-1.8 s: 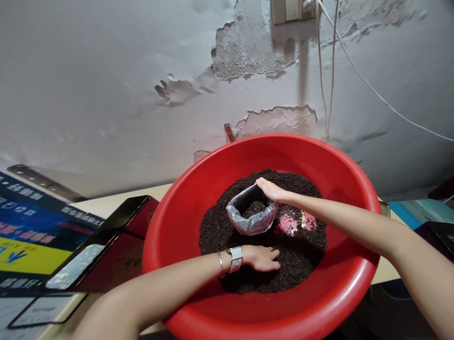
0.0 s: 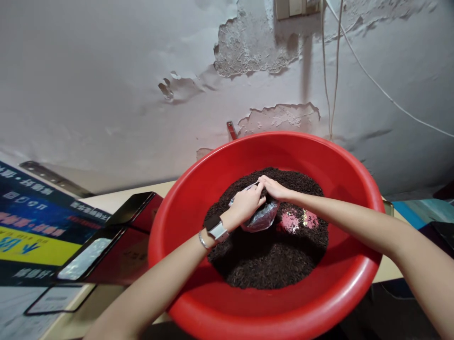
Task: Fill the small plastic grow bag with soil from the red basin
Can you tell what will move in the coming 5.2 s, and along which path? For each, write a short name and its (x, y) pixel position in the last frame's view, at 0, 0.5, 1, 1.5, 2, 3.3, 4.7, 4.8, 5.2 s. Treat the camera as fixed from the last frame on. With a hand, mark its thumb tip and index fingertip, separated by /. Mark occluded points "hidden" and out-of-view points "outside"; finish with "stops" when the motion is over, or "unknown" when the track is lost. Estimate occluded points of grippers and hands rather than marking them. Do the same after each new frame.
small plastic grow bag: (258, 212) (251, 207) (254, 208) (253, 208) (253, 209) hidden (253, 208) (253, 208) (254, 213)
left hand: (263, 197)/(262, 187) (272, 206)/(273, 205) (273, 290)/(291, 257) (297, 296)/(297, 264) (303, 287)/(293, 291) (298, 249)/(301, 237) (294, 281)/(287, 277) (297, 267)/(288, 265) (274, 195)/(272, 194)

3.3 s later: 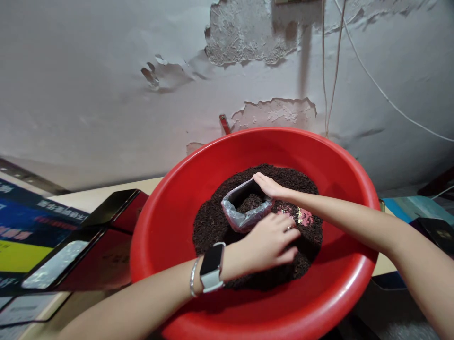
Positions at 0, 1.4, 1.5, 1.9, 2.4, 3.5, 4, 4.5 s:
small plastic grow bag: hidden (247, 206) (247, 207) (248, 211) (243, 201) (250, 205) (249, 205) (253, 213)
left hand: (294, 248)/(296, 236) (289, 280)/(281, 275) (291, 266)/(282, 264) (269, 193)/(267, 191) (280, 214)/(276, 211) (294, 282)/(296, 261) (291, 261)/(288, 257) (264, 190)/(263, 189)

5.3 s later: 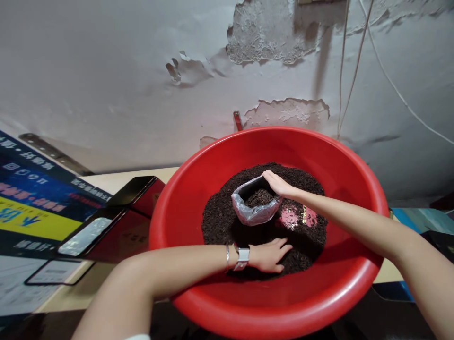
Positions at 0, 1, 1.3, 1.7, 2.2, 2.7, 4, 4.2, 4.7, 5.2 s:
left hand: (284, 272)/(293, 250) (295, 257)/(286, 254) (283, 199)/(277, 198) (264, 188)/(263, 183) (293, 269)/(310, 249) (284, 278)/(301, 264) (278, 193)/(274, 191) (268, 191)/(265, 187) (260, 197)/(263, 191) (261, 211)/(271, 207)

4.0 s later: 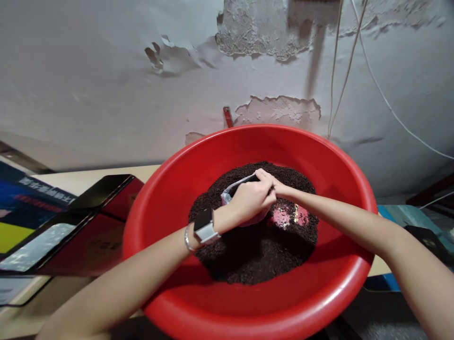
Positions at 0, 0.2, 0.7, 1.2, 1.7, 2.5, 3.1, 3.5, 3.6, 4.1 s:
left hand: (271, 193)/(267, 190) (260, 191)/(257, 187) (252, 197)/(255, 191) (253, 212)/(263, 207) (277, 273)/(284, 251) (263, 281)/(270, 257) (287, 215)/(282, 219) (259, 188)/(257, 183) (258, 194)/(257, 189) (280, 219)/(278, 215)

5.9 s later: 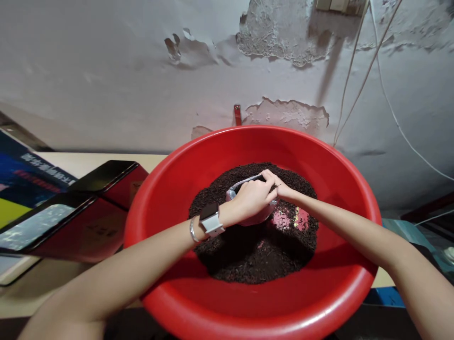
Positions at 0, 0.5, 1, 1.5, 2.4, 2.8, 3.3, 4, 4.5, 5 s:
small plastic grow bag: (252, 203) (252, 202) (251, 200) (252, 200) (254, 207) (254, 207) (255, 206) (255, 202) (248, 191) (247, 191)
left hand: (273, 191)/(270, 188) (285, 218)/(283, 214) (267, 281)/(273, 269) (267, 284)/(268, 263) (274, 190)/(271, 187) (262, 202)/(265, 197) (262, 202)/(267, 201) (249, 203)/(252, 177) (234, 179)/(237, 183) (238, 176)/(233, 181)

